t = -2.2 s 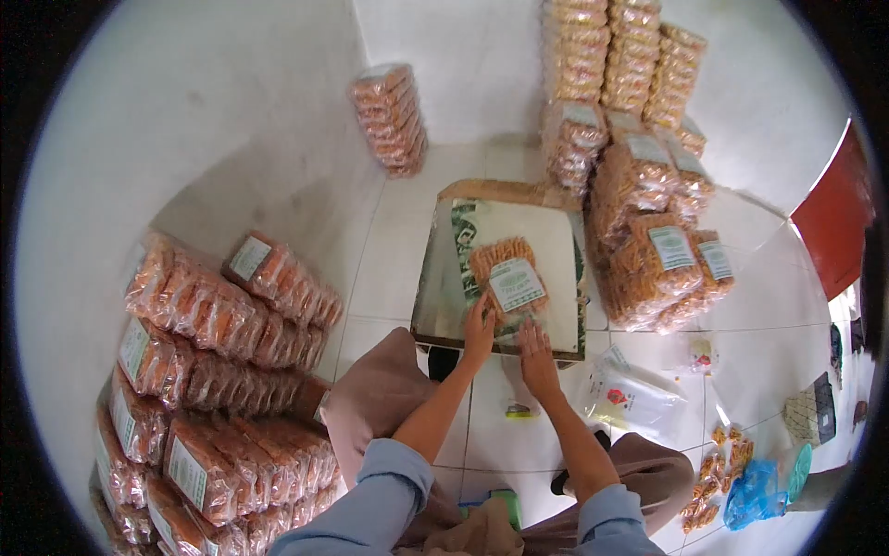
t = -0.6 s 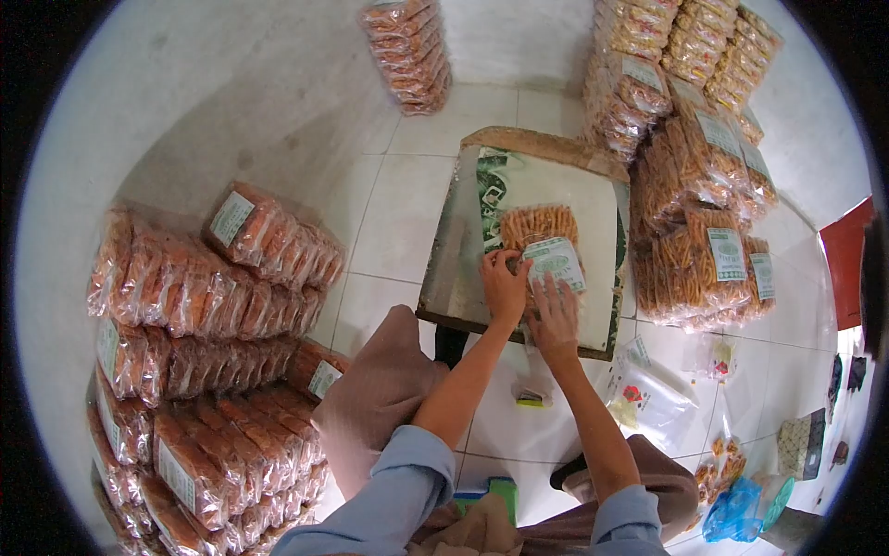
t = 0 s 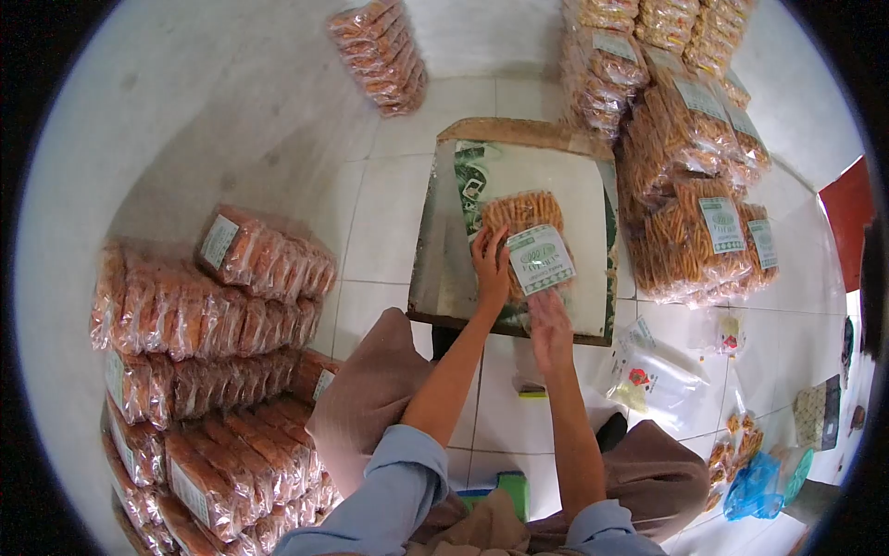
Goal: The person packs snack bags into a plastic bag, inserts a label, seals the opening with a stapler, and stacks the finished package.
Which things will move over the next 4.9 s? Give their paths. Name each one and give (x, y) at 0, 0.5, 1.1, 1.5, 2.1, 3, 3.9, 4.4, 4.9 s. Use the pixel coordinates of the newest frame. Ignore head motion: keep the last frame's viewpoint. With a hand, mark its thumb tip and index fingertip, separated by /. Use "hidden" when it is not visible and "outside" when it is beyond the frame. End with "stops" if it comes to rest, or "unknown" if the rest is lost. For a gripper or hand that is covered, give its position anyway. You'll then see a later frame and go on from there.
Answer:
green and white paper label: (539, 259) (536, 246) (547, 259) (546, 261) (546, 250) (545, 247) stops
small packets of snack sticks: hidden hidden hidden hidden hidden hidden hidden (734, 506) (702, 476)
left hand: (507, 248)/(504, 229) (504, 248)/(500, 224) (519, 248)/(507, 223) (527, 249)/(505, 222) (540, 257)/(515, 220) (540, 262)/(548, 240) (790, 467)/(809, 452) (767, 475)/(767, 472) (702, 472)/(705, 466)
right hand: (552, 299)/(545, 287) (543, 278)/(539, 267) (547, 287)/(549, 276) (554, 295)/(552, 290) (567, 285)/(564, 287) (531, 292)/(529, 286) (808, 495)/(811, 481) (744, 526)/(746, 520) (698, 480)/(709, 478)

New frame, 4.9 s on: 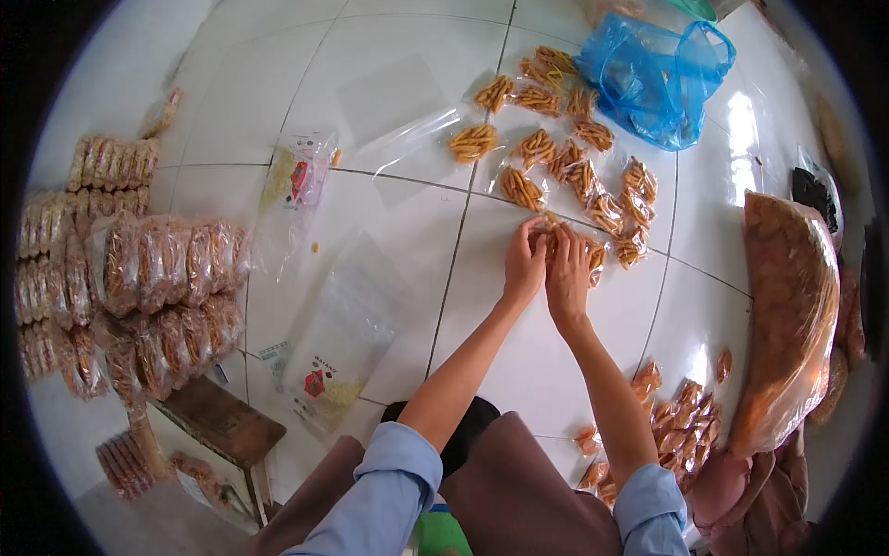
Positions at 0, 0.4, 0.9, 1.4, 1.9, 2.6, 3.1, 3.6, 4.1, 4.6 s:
clear plastic bag of snack sticks: (203, 480) (203, 480) (203, 480) (203, 480) (203, 480) (202, 479) (192, 512) (209, 532) (212, 518) (212, 507)
small packets of snack sticks: (550, 242) (529, 271) hidden outside (254, 504) (225, 502) hidden hidden hidden hidden
left hand: (544, 236)/(538, 220) (501, 256)/(482, 222) unknown
right hand: (554, 254)/(561, 227) (526, 268)/(525, 257) unknown

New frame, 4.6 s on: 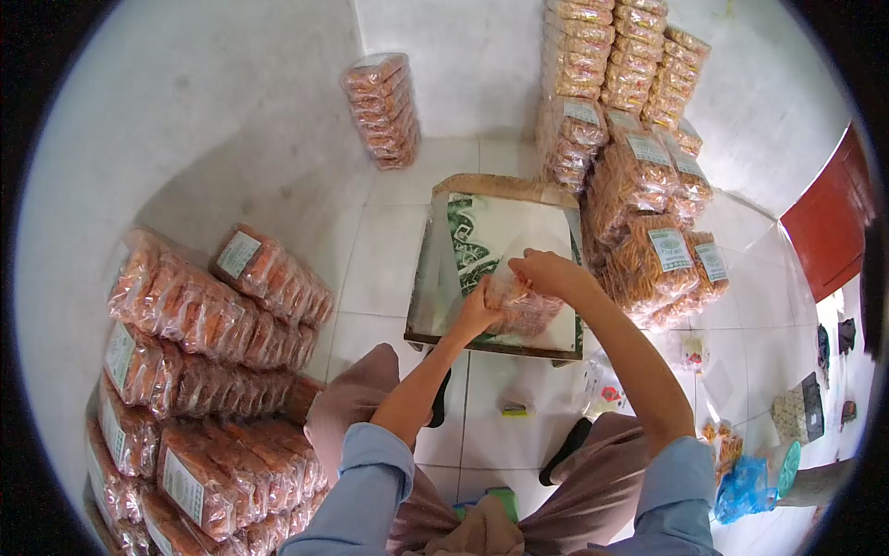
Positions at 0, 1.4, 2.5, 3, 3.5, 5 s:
clear plastic bag of snack sticks: (525, 303) (520, 301) (524, 305) (515, 303) (516, 302) (514, 285)
left hand: (512, 311)/(491, 276) (524, 308)/(490, 251) (525, 301)/(529, 284) (532, 266)/(525, 247) (532, 260)/(534, 259) (519, 245)/(502, 228)
right hand: (530, 286)/(522, 273) (526, 315)/(528, 279) (536, 303)/(549, 284) (533, 293)/(545, 284) (538, 270)/(546, 263) (537, 255)/(539, 253)

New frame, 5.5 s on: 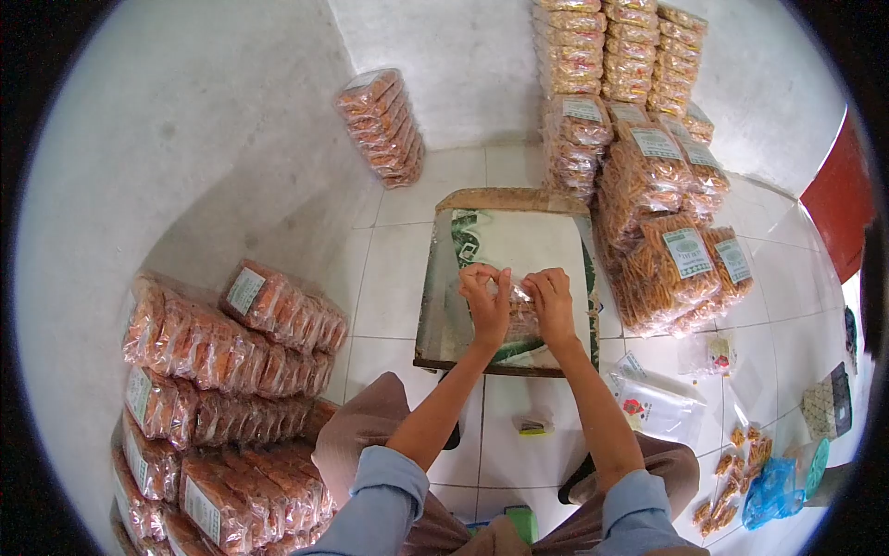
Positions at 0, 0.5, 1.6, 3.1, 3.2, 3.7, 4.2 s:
clear plastic bag of snack sticks: (518, 309) (513, 309) (516, 298) (516, 306) (521, 287) (526, 291) (524, 298)
left hand: (508, 271)/(487, 269) (507, 276)/(486, 272) (515, 273)/(514, 264) (520, 265)/(511, 258) (522, 251)/(515, 245) (524, 271)/(518, 267) (523, 275)/(512, 273)
right hand: (527, 286)/(529, 278) (520, 296)/(522, 289) (534, 283)/(535, 275) (528, 260)/(526, 255) (534, 247)/(532, 242) (539, 270)/(542, 258) (534, 291)/(532, 275)

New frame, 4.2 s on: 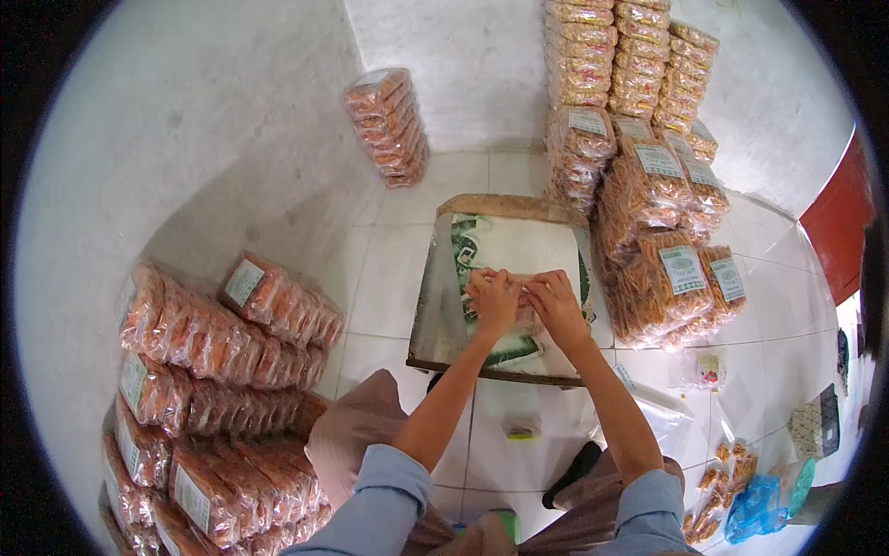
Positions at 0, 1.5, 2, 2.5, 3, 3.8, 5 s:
clear plastic bag of snack sticks: (520, 306) (505, 356) (511, 323) (510, 322) (508, 316) (511, 320) (502, 330)
green and white paper label: hidden (510, 345) (517, 321) (515, 326) (516, 319) (518, 321) (509, 333)
lime green stapler: (521, 434) (521, 434) (521, 434) (516, 432) (544, 401) (524, 383) (533, 422)
left hand: (520, 283)/(509, 280) (497, 371)/(498, 379) (510, 365)/(507, 364) (510, 367)/(506, 364) (513, 357)/(510, 358) (514, 363)/(513, 361) (503, 373)/(483, 361)
right hand: (530, 300)/(529, 284) (516, 393)/(512, 386) (534, 388)/(529, 379) (515, 439)/(521, 414) (571, 377)/(528, 376) (526, 359)/(518, 363) (518, 417)/(538, 417)

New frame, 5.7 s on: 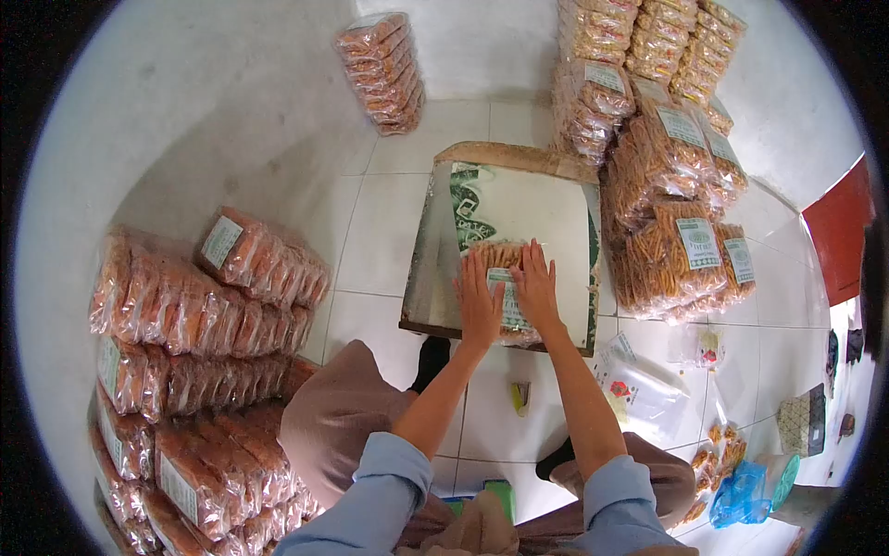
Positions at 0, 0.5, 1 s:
clear plastic bag of snack sticks: (503, 292) (506, 292) (615, 313)
green and white paper label: (507, 297) (508, 301) (618, 323)
left hand: (500, 281)/(476, 254) (479, 287)/(456, 275) (605, 325)/(572, 289)
right hand: (515, 269)/(527, 243) (532, 278)/(554, 259) (617, 329)/(650, 310)

